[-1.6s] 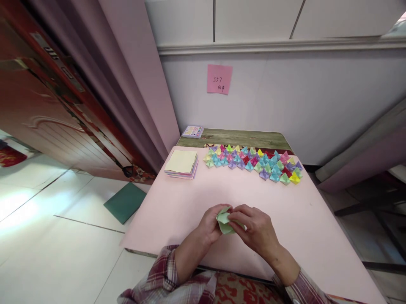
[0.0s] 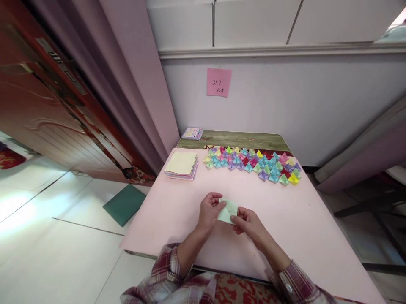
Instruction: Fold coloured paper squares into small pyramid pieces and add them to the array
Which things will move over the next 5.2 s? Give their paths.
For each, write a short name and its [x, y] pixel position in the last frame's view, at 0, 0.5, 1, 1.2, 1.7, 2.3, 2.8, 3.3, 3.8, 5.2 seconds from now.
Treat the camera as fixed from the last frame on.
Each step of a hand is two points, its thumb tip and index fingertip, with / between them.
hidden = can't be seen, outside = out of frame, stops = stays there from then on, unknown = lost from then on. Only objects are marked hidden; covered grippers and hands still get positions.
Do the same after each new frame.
light green origami paper: [228, 212] [234, 211] [237, 212] [237, 211] [237, 210] [238, 210] [236, 209] [236, 212] [239, 199] [231, 208]
left hand: [228, 202]/[222, 198] [227, 205]/[231, 198] [228, 217]/[236, 209] [231, 217]/[235, 210] [235, 215]/[234, 210] [236, 206]/[234, 207] [230, 209]/[230, 204] [231, 209]/[231, 209] [231, 202]/[236, 204] [225, 210]/[228, 212]
right hand: [230, 214]/[231, 217] [242, 206]/[243, 210] [251, 217]/[243, 208] [247, 215]/[242, 209] [245, 209]/[244, 210] [244, 206]/[244, 208] [241, 208]/[245, 206] [242, 210]/[244, 210] [247, 203]/[242, 201] [233, 209]/[236, 207]

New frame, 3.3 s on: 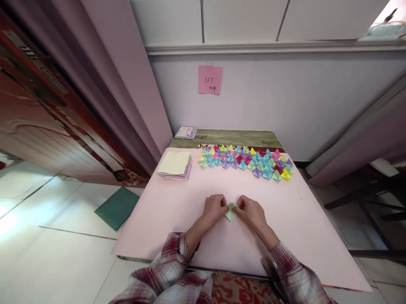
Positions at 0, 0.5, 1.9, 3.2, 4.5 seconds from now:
light green origami paper: [231, 210] [233, 197] [226, 207] [240, 223] [249, 212]
left hand: [226, 208]/[225, 208] [225, 201]/[230, 203] [220, 209]/[223, 211] [242, 218]/[235, 222] [251, 221]/[245, 212]
right hand: [237, 208]/[239, 208] [241, 202]/[236, 200] [228, 207]/[231, 206] [243, 216]/[243, 217] [255, 213]/[251, 210]

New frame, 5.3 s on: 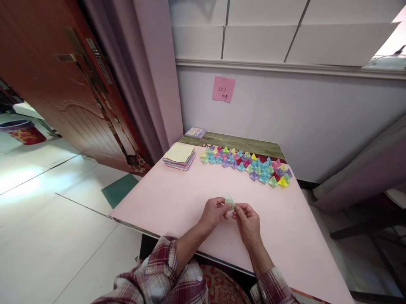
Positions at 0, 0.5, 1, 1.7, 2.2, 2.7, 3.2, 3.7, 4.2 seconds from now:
light green origami paper: [230, 205] [231, 211] [229, 209] [229, 208] [228, 208] [228, 208] [227, 214] [228, 216] [227, 207]
left hand: [233, 204]/[231, 209] [233, 211]/[233, 216] [231, 215]/[227, 208] [232, 211]/[230, 212] [231, 207]/[229, 211] [231, 209]/[227, 208] [229, 208]/[227, 211] [231, 208]/[226, 213] [227, 205]/[224, 208]
right hand: [237, 207]/[236, 207] [234, 208]/[231, 205] [232, 211]/[234, 214] [234, 213]/[230, 210] [231, 212]/[230, 208] [231, 210]/[229, 207] [231, 211]/[230, 214] [231, 210]/[231, 214] [230, 211]/[231, 206]

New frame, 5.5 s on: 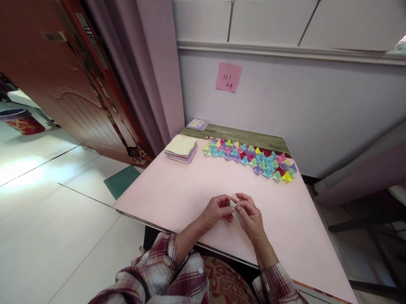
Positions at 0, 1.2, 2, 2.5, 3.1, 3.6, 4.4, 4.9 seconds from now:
left hand: [237, 209]/[237, 204] [237, 210]/[233, 202] [236, 208]/[233, 208] [236, 207]/[236, 208] [234, 206]/[233, 210] [235, 207]/[233, 211] [220, 189]/[220, 204] [219, 202]/[226, 201]
right hand: [238, 207]/[235, 207] [236, 208]/[238, 209] [239, 209]/[233, 206] [235, 210]/[233, 201] [234, 209]/[233, 210] [235, 209]/[236, 213] [242, 203]/[239, 200] [237, 207]/[234, 197]

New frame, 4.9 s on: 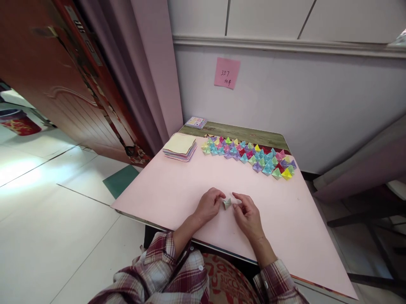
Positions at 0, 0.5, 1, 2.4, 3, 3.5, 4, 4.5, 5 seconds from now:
light green origami paper: [227, 203] [232, 199] [235, 201] [232, 205] stops
left hand: [218, 200]/[225, 199] [217, 198]/[221, 197] [233, 207]/[234, 202] [230, 203]/[231, 204] [223, 200]/[226, 201] [223, 204]/[229, 203] [225, 200]/[226, 201] stops
right hand: [236, 204]/[233, 195] [238, 205]/[233, 203] [243, 201]/[240, 191] [237, 204]/[235, 205] [240, 204]/[237, 201] [239, 206]/[233, 203] stops

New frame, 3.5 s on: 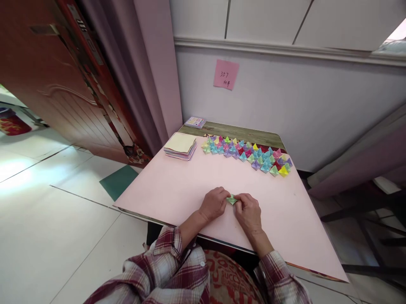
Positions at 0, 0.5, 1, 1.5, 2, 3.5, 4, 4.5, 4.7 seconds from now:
light green origami paper: [232, 200] [231, 199] [233, 199] [232, 198] [232, 198] [246, 158] stops
left hand: [225, 199]/[230, 199] [226, 196]/[227, 197] [228, 196]/[230, 198] [226, 196]/[227, 198] [225, 195]/[227, 199] [214, 183]/[216, 184] [213, 182]/[217, 181] [187, 147]/[183, 143] [192, 155]/[186, 147]
right hand: [240, 201]/[234, 199] [238, 199]/[235, 199] [237, 198]/[236, 200] [237, 196]/[236, 200] [239, 199]/[236, 197] [247, 164]/[246, 164] [239, 181]/[238, 185] stops

